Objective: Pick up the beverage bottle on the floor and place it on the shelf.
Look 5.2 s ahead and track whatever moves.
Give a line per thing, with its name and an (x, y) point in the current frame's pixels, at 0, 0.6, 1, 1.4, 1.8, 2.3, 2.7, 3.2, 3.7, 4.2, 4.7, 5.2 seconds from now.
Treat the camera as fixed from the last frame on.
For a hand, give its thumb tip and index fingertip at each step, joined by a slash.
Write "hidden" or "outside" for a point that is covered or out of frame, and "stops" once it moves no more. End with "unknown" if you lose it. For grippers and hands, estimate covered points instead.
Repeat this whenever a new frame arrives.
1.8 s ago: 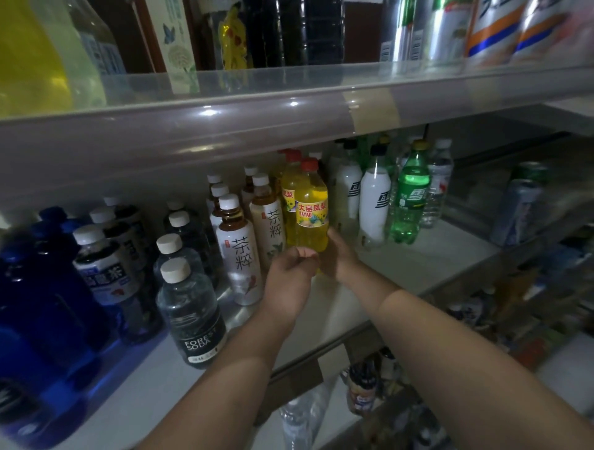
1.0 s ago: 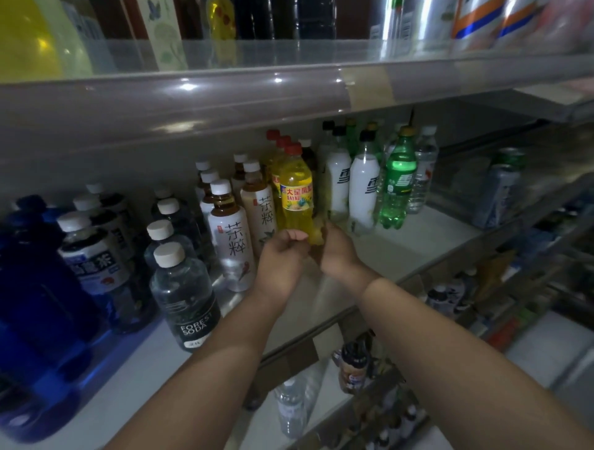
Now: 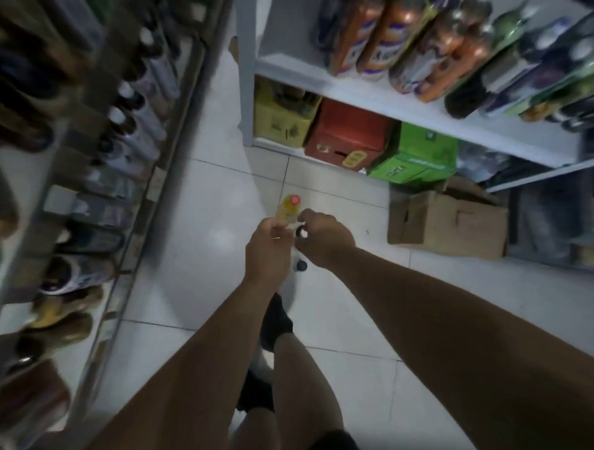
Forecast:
yellow soda bottle with red cap and blue-striped label: (291, 208) (276, 191) outside hidden hidden hidden hidden hidden hidden hidden hidden hidden
left hand: (286, 228)/(290, 225) (263, 211)/(265, 206) (244, 152)/(229, 108) unknown
right hand: (296, 237)/(299, 219) (282, 205)/(284, 200) (197, 118)/(209, 100) unknown

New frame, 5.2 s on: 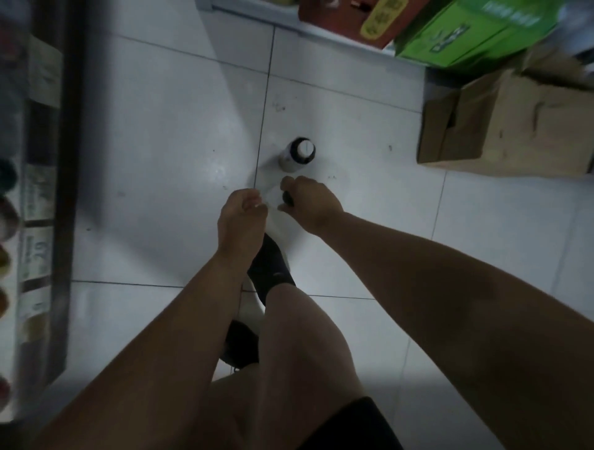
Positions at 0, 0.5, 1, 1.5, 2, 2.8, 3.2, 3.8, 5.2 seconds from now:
dark oolong tea bottle with white cap: (297, 154) (297, 154) (297, 154) (297, 154) (297, 154) (297, 154) (297, 154) (297, 154) (194, 164)

